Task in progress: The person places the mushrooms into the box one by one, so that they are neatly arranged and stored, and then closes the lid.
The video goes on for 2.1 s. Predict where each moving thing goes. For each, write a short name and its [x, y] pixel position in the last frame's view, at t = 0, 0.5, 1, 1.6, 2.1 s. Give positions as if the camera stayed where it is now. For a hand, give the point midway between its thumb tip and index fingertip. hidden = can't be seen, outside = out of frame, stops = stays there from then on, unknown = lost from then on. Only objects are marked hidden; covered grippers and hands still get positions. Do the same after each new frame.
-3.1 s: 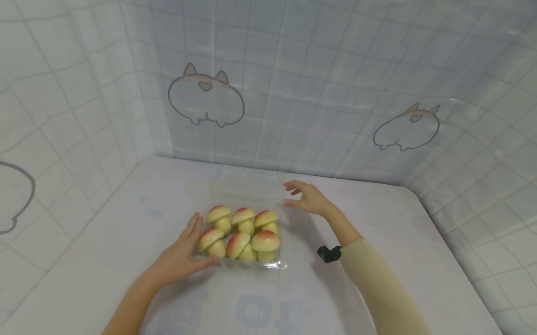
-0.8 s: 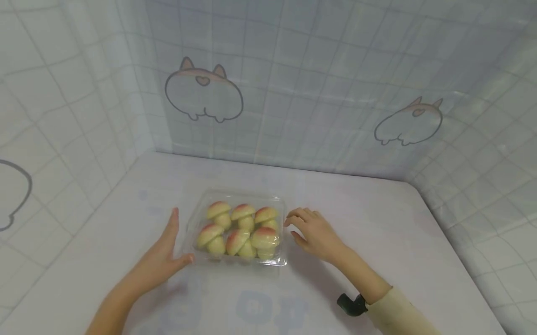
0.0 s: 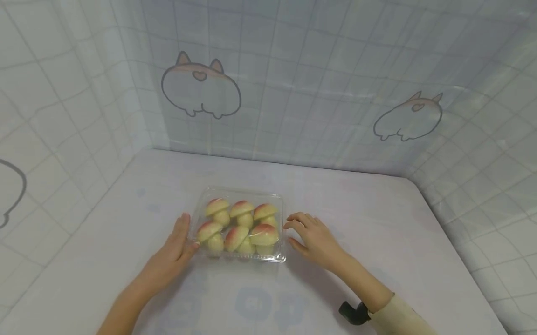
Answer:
right hand: [280, 237] [280, 240] [275, 259] [275, 264] unknown

